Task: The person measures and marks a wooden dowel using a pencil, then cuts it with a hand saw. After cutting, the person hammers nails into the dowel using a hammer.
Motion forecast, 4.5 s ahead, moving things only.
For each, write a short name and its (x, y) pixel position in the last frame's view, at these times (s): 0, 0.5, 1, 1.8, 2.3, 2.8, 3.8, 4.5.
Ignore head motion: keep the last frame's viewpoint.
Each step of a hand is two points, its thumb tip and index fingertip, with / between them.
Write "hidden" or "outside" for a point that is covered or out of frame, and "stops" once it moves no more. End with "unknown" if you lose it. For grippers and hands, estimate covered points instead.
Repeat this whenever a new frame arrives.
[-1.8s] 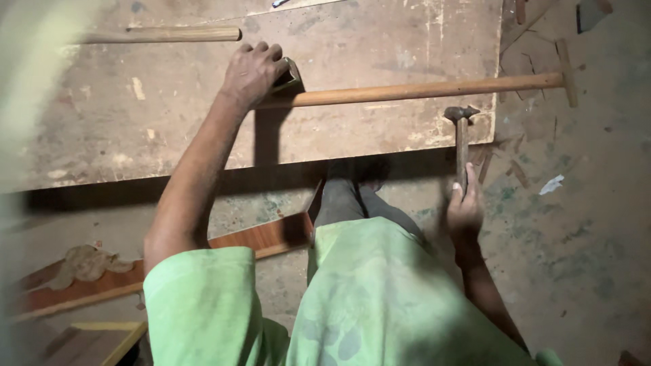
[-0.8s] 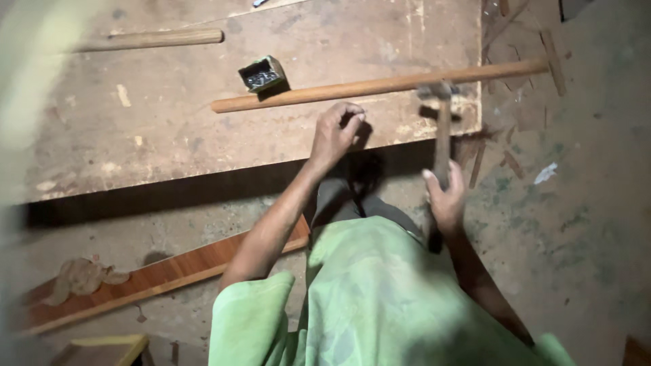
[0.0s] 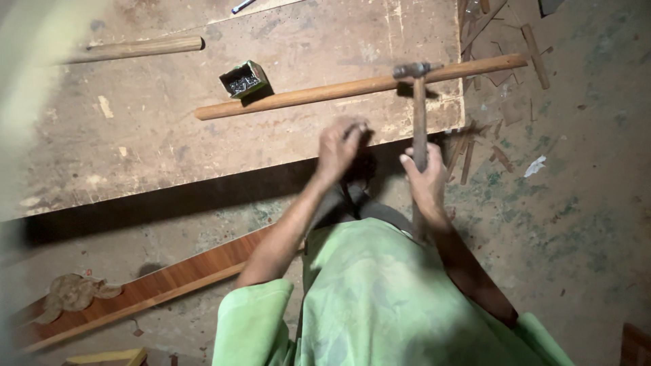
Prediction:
hammer with wooden handle: (420, 122) (429, 145) (420, 134) (421, 127) (431, 134) (397, 118) (413, 117) (402, 118)
small metal nail: (364, 126) (348, 87) (349, 88) (351, 87) (359, 86) stops
left hand: (361, 126)/(364, 120) (344, 89)/(344, 89) (344, 90)/(345, 89) (347, 88)/(346, 88) (357, 87)/(356, 88) (356, 87)/(353, 82) (338, 60)/(330, 40) (332, 57)/(328, 31)
right hand: (404, 159)/(418, 147) (419, 177)/(431, 167) (416, 169)/(426, 155) (421, 164)/(432, 143) (429, 171)/(442, 150) (411, 154)/(415, 131) (424, 157)/(429, 134) (429, 141)/(420, 118)

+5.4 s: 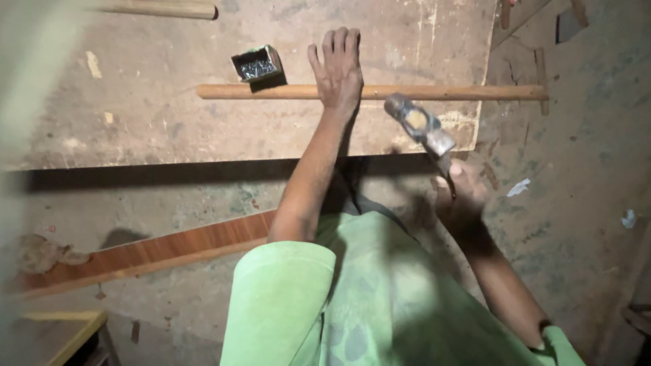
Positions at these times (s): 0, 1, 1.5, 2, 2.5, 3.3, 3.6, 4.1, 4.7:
hammer with wooden handle: (437, 153) (450, 120) (421, 135) (418, 126) (415, 128) (408, 149) (409, 148) (410, 154) (411, 145)
long orange-brown wooden dowel: (374, 91) (375, 91) (433, 91) (438, 90) stops
small metal nail: hidden hidden hidden hidden hidden hidden (334, 111) (357, 94) (359, 94)
left hand: (351, 54)/(353, 29) (359, 50)/(356, 32) (376, 106)/(377, 85) (255, 57)/(260, 50) (254, 56)/(255, 50) (292, 81)/(291, 81) (332, 109)/(334, 104) (352, 94)/(352, 90) (357, 96)/(357, 95)
right hand: (436, 170)/(441, 154) (443, 169)/(460, 146) (425, 177)/(434, 153) (422, 164)/(429, 140) (419, 166)/(427, 143) (409, 183)/(419, 161) (410, 183)/(420, 161) (408, 189)/(423, 165) (411, 182)/(425, 157)

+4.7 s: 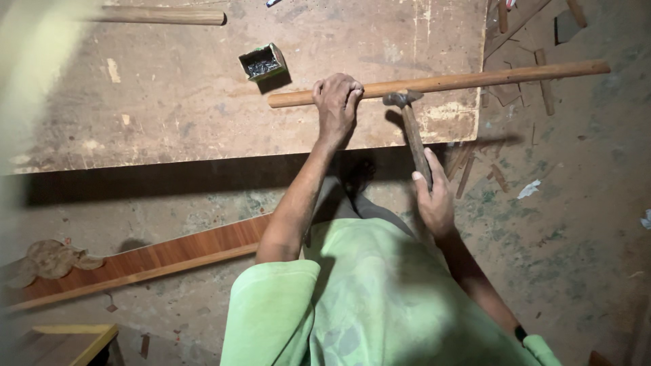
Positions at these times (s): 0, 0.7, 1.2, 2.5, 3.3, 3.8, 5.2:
hammer with wooden handle: (414, 137) (400, 120) (423, 132) (461, 170) (484, 117) (510, 121) (463, 117)
long orange-brown wooden dowel: (439, 83) (438, 84) (441, 83) (537, 81) (541, 92) (541, 91) (525, 88)
left hand: (359, 92)/(359, 91) (361, 93)/(359, 87) (356, 95)/(352, 77) (442, 93)/(443, 72) (453, 92)/(454, 77) (452, 92)/(453, 78) (438, 66)/(443, 43)
right hand: (416, 173)/(428, 149) (410, 155)/(416, 129) (430, 173)/(437, 149) (451, 201)/(468, 185) (479, 162)/(492, 138) (498, 166)/(519, 142) (460, 154)/(468, 133)

